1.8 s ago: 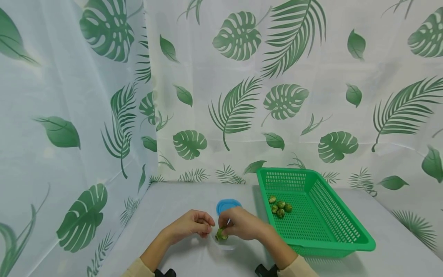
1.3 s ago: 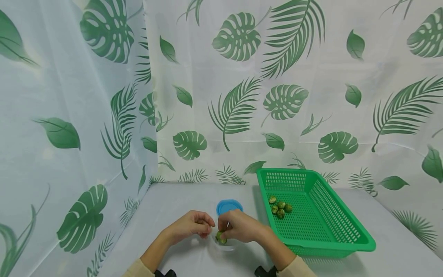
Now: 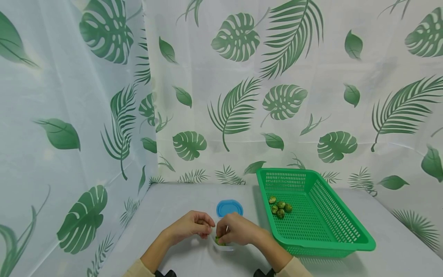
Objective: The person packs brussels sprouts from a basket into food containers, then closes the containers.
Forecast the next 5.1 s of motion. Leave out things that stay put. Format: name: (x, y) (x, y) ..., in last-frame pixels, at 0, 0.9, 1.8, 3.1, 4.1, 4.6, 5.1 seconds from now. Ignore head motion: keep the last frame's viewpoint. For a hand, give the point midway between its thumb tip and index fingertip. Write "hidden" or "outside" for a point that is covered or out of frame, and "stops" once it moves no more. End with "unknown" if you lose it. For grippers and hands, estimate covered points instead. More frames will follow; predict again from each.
right hand: (226, 241) (226, 241) (225, 236) (230, 206) (245, 182) (254, 175) (264, 172)

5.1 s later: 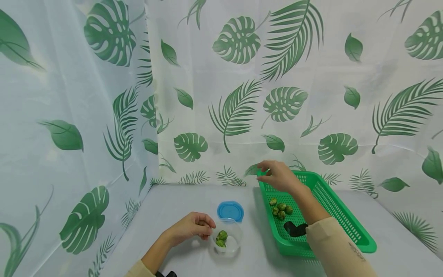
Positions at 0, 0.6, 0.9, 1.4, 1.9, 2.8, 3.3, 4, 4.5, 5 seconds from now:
right hand: (264, 173) (268, 175) (269, 178) (273, 183) (275, 187) (279, 194) (281, 198) (281, 202) stops

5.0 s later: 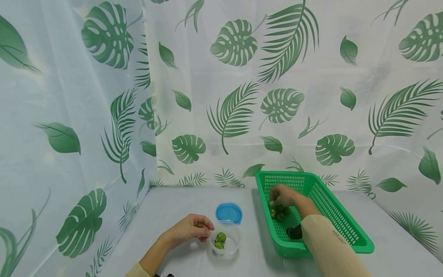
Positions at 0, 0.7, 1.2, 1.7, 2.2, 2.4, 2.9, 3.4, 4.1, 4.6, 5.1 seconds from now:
pale green brussels sprout: (271, 204) (271, 201) (270, 196) (270, 190) (267, 182) (264, 179) (256, 175) (247, 172) (239, 174) (233, 179) (231, 186)
right hand: (280, 202) (279, 199) (278, 195) (277, 189) (272, 180) (271, 178) (263, 174) (255, 172) (247, 173) (241, 179) (239, 186)

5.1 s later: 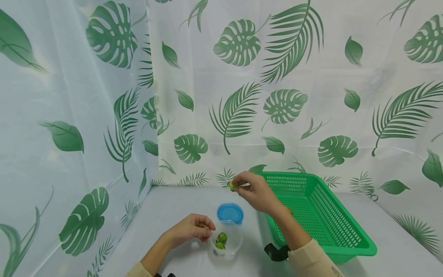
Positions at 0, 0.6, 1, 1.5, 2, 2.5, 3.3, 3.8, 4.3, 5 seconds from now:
pale green brussels sprout: (233, 186) (231, 196) (231, 203) (231, 206) (232, 210) (231, 217) (229, 225) (230, 230) (229, 235) (228, 240)
right hand: (241, 186) (239, 196) (239, 202) (239, 206) (239, 210) (239, 217) (236, 225) (236, 229) (237, 233) (236, 238)

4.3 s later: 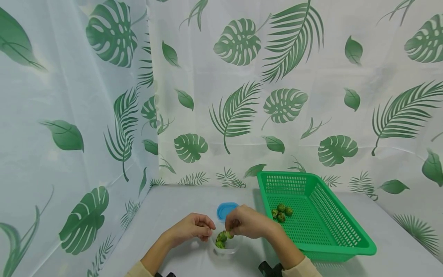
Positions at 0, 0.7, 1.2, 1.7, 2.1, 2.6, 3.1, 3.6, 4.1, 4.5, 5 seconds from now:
pale green brussels sprout: (229, 234) (228, 239) (227, 245) (227, 246) stops
right hand: (236, 232) (236, 237) (235, 244) (235, 246) (235, 246) (235, 245) (233, 243) (228, 225) (229, 205) (233, 194) (238, 186)

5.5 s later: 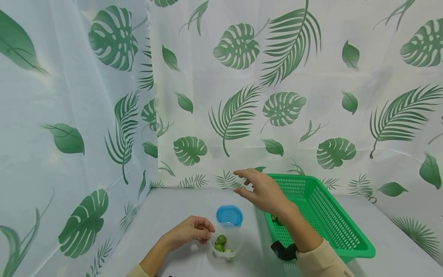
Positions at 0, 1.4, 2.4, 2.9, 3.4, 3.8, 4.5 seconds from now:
right hand: (241, 183) (260, 172) (273, 177) (276, 184) (278, 189) (280, 194) (282, 200)

